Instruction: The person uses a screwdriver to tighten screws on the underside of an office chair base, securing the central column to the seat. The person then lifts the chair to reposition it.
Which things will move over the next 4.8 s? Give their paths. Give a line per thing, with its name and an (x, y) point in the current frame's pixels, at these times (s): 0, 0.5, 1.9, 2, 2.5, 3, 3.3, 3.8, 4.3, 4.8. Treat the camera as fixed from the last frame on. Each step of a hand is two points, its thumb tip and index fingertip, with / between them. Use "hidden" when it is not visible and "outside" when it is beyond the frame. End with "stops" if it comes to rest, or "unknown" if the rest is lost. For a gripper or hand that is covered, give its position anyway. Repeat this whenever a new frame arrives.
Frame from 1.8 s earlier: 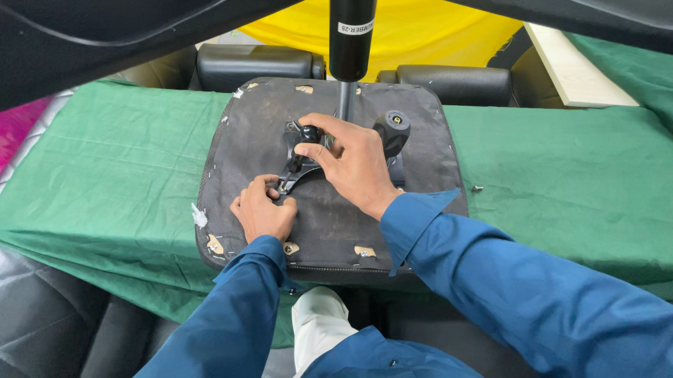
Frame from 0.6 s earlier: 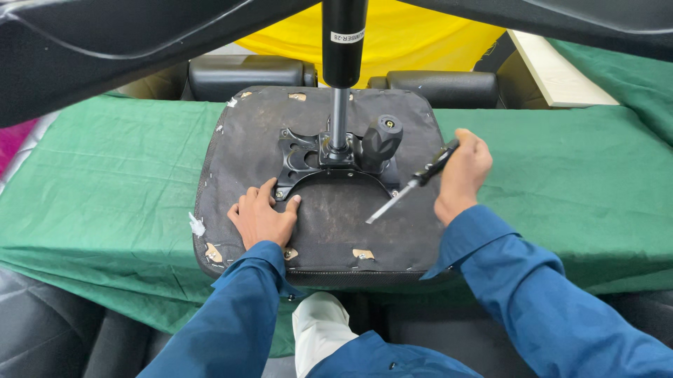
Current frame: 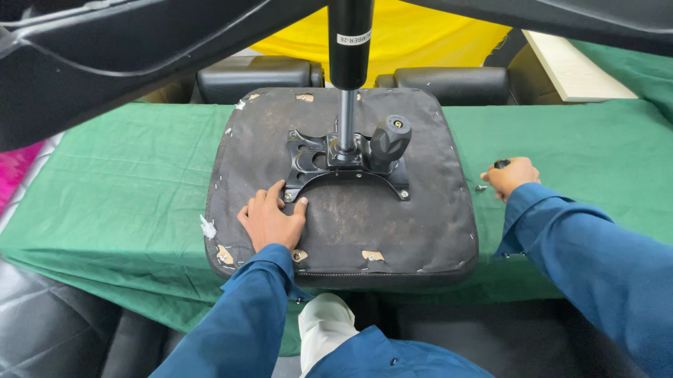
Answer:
black-handled screwdriver: (502, 165) (489, 173) (404, 190) (410, 190) (405, 178) (405, 172) (404, 181) (355, 181) (282, 139) (251, 107)
small metal screw: (482, 188) (475, 183) hidden hidden (286, 125) (290, 128) (289, 131) (289, 131) (290, 135) (291, 138)
left hand: (304, 203)/(283, 183) (303, 203)/(281, 183) (314, 153)/(312, 143) (284, 141)/(280, 136) (277, 125)/(272, 125) (284, 134)/(278, 131) (274, 118)/(266, 119) (340, 151)/(342, 156) (289, 121)/(276, 116) (257, 95)/(225, 84)
right hand: (485, 175)/(492, 178) (474, 183)/(483, 180) (360, 168)/(354, 162) (365, 163)/(357, 158) (362, 153)/(355, 151) (362, 149)/(355, 148) (366, 156)/(360, 145) (348, 131)/(342, 144) (393, 117)/(409, 96) (387, 140)/(392, 109)

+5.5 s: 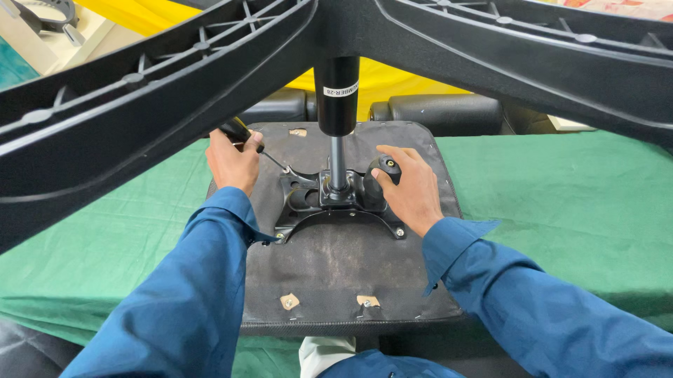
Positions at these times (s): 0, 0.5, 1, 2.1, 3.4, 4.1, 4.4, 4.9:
black-handled screwdriver: (250, 142) (261, 139) (265, 140) (270, 125) (270, 141) stops
left hand: (257, 135)/(236, 128) (273, 143)/(242, 111) (262, 114)/(251, 107) (288, 116)/(270, 104) (266, 121)/(258, 107) (275, 126)/(261, 115) (273, 124)/(265, 110) (289, 128)/(268, 122)

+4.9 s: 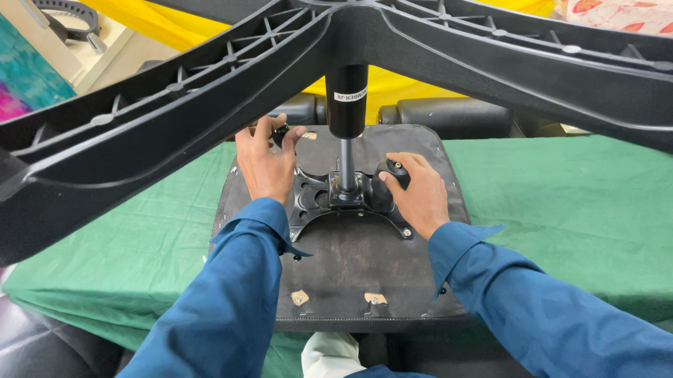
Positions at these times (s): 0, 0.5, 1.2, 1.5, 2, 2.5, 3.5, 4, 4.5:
black-handled screwdriver: (282, 140) (280, 139) (280, 145) (278, 147) (279, 144) (282, 136) (282, 130) (287, 130) (287, 125)
left hand: (301, 130)/(282, 125) (284, 131)/(274, 116) (286, 132)/(270, 126) (270, 133)/(263, 115) (289, 130)/(275, 124) (299, 136)/(284, 120) (289, 126)/(279, 107) (294, 120)/(291, 111) (299, 124)/(292, 114)

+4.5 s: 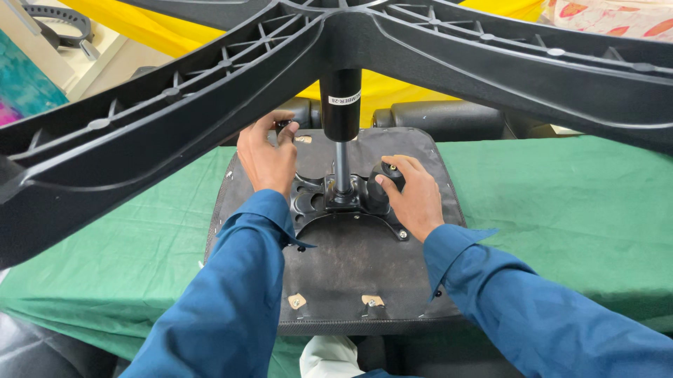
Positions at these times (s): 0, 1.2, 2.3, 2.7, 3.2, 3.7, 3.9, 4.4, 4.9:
black-handled screwdriver: (282, 130) (282, 146) stops
left hand: (293, 129)/(286, 119) (282, 130)/(272, 116) (287, 130)/(267, 126) (284, 132)/(279, 123) (264, 136)/(259, 122) (274, 135)/(259, 121) (274, 131)/(266, 122) (277, 137)/(270, 121) (277, 133)/(264, 119)

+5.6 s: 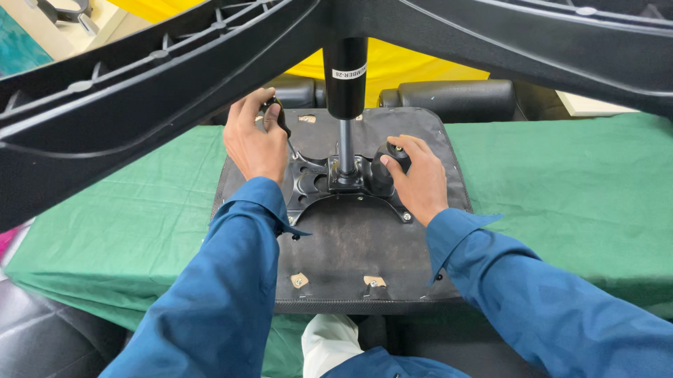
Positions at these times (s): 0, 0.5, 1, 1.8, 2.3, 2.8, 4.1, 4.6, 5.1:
black-handled screwdriver: (282, 123) (283, 116) (274, 116) (282, 128) (283, 127) (281, 115) (293, 121) (292, 124) (263, 152)
left hand: (275, 108)/(271, 95) (289, 106)/(278, 94) (294, 105)/(270, 104) (285, 106)/(277, 100) (290, 108)/(280, 100) (301, 106)/(284, 103) (291, 110)/(281, 100) (276, 117)/(278, 94) (217, 135)/(208, 126)

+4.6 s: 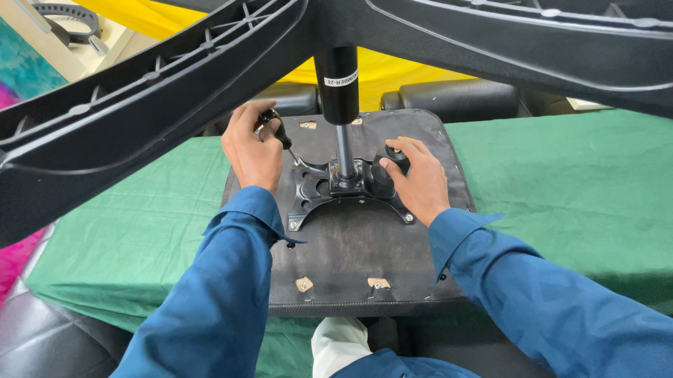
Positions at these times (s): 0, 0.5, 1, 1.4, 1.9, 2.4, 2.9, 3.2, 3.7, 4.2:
black-handled screwdriver: (281, 134) (257, 163) (331, 215) (440, 200) (505, 196) (485, 200) (471, 182) stops
left hand: (271, 127)/(271, 105) (215, 147)/(207, 138) (309, 167)/(305, 171) (318, 159)/(299, 155) (334, 239)/(305, 193) (335, 240)/(301, 189) (335, 237)/(300, 192) (339, 224)/(303, 190) (380, 141)/(345, 109) (367, 105)/(348, 93)
right hand: (384, 162)/(390, 143) (390, 170)/(393, 146) (367, 206)/(355, 200) (434, 188)/(442, 189) (507, 206)/(517, 188) (496, 220)/(499, 196) (456, 197)/(461, 179) (383, 184)/(408, 141) (385, 181)/(401, 147) (442, 206)/(465, 182)

